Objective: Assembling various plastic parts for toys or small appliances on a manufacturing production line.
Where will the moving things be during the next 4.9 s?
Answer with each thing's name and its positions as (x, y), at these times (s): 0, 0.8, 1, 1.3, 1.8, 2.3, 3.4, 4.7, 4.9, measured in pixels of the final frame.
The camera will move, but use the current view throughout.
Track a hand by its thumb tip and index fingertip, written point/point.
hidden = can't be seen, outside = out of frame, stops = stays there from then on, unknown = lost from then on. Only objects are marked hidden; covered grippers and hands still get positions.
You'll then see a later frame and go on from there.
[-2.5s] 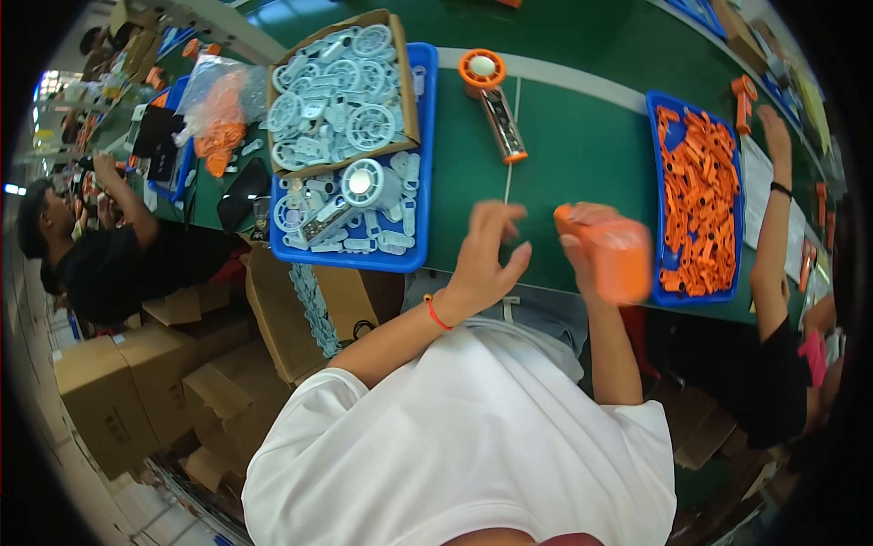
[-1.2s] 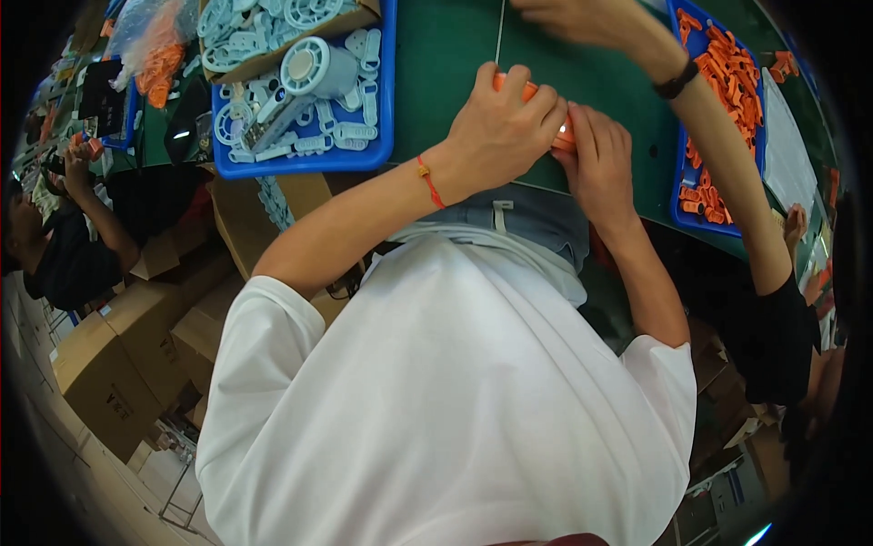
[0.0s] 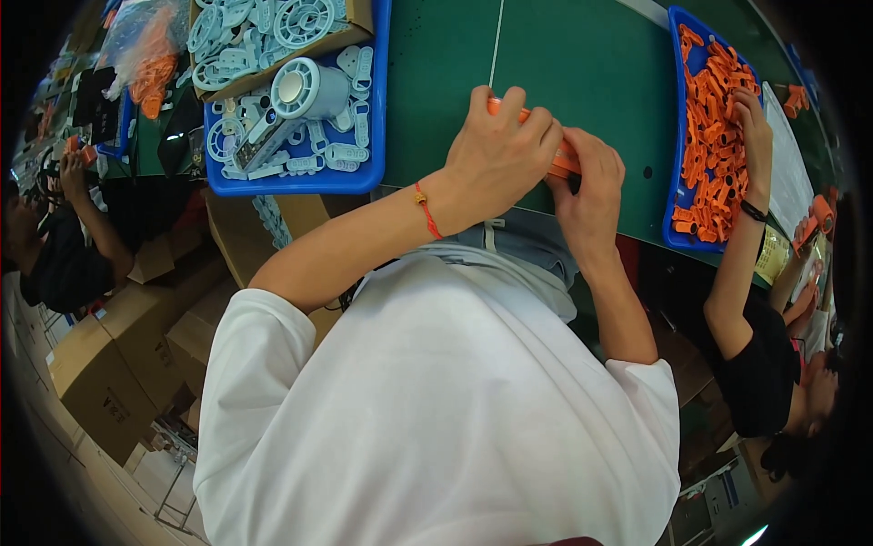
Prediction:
orange handheld fan: (543, 141) (558, 107) (552, 106) (546, 101) (506, 96) (516, 101) (587, 19) stops
orange handheld fan: hidden outside outside outside outside outside (548, 106) (544, 113) (543, 114)
left hand: (531, 142)/(538, 127) (564, 167)/(567, 116) (546, 144)/(551, 113) (536, 142)/(547, 107) (513, 123)/(509, 85) (528, 123)/(515, 100) (546, 159)/(516, 96) (532, 138)/(553, 101) (522, 141)/(557, 104)
right hand: (550, 169)/(562, 129) (544, 167)/(588, 113) (534, 172)/(577, 102) (531, 157)/(577, 90) (622, 8)/outside outside (567, 137)/(530, 76) (555, 151)/(572, 108) (554, 148)/(568, 108)

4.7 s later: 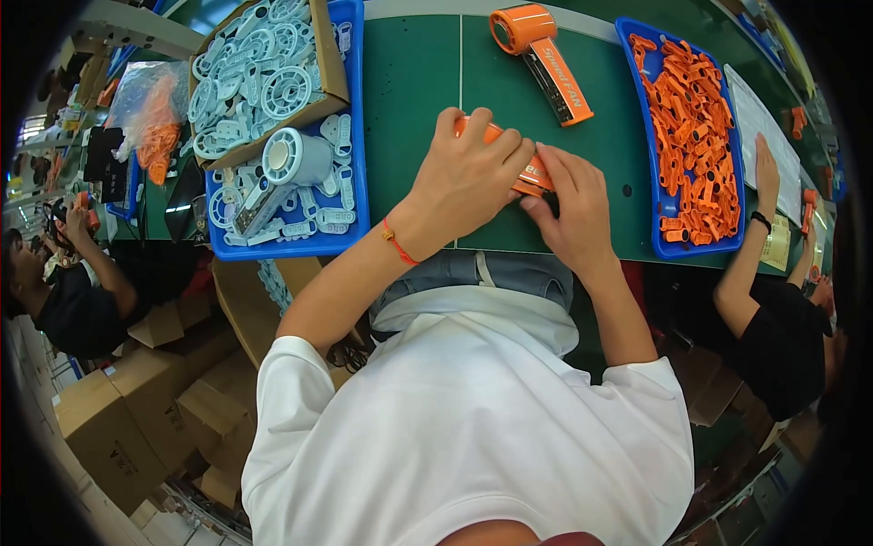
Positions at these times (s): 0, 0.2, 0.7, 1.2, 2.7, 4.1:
orange handheld fan: (516, 158) (515, 160) (517, 163) (518, 160) (519, 160) (507, 139)
left hand: (510, 185)/(522, 145) (501, 190)/(527, 147) (507, 168)/(513, 148) (511, 188)/(524, 145) (504, 163)/(505, 152) (515, 185)/(498, 163)
right hand: (534, 193)/(541, 148) (531, 191)/(538, 149) (526, 200)/(534, 152) (528, 193)/(536, 147) (529, 187)/(538, 146) (503, 198)/(533, 139)

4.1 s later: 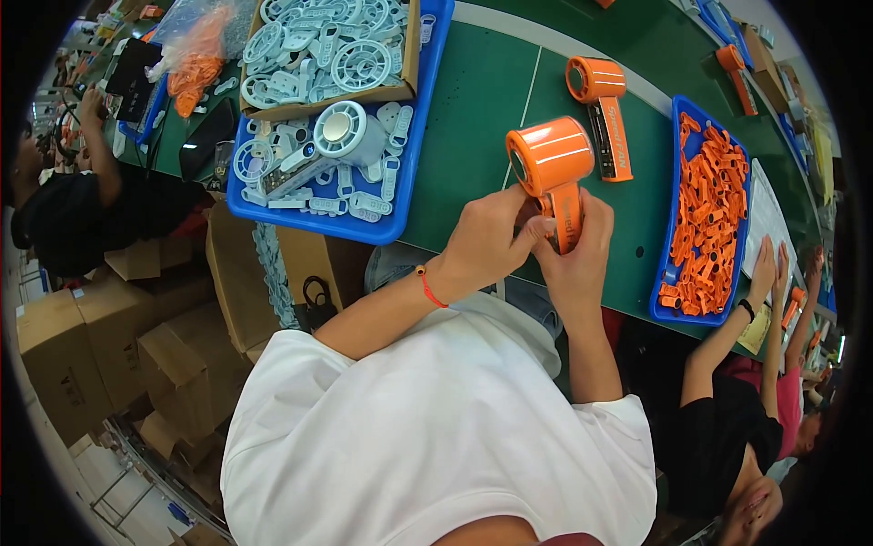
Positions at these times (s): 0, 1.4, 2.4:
orange handheld fan: (555, 177) (532, 212) (538, 209)
left hand: (551, 221)/(540, 197) (531, 229)/(543, 201) (527, 236)/(547, 197)
right hand: (533, 228)/(576, 184) (549, 255)/(556, 206) (555, 242)/(564, 201)

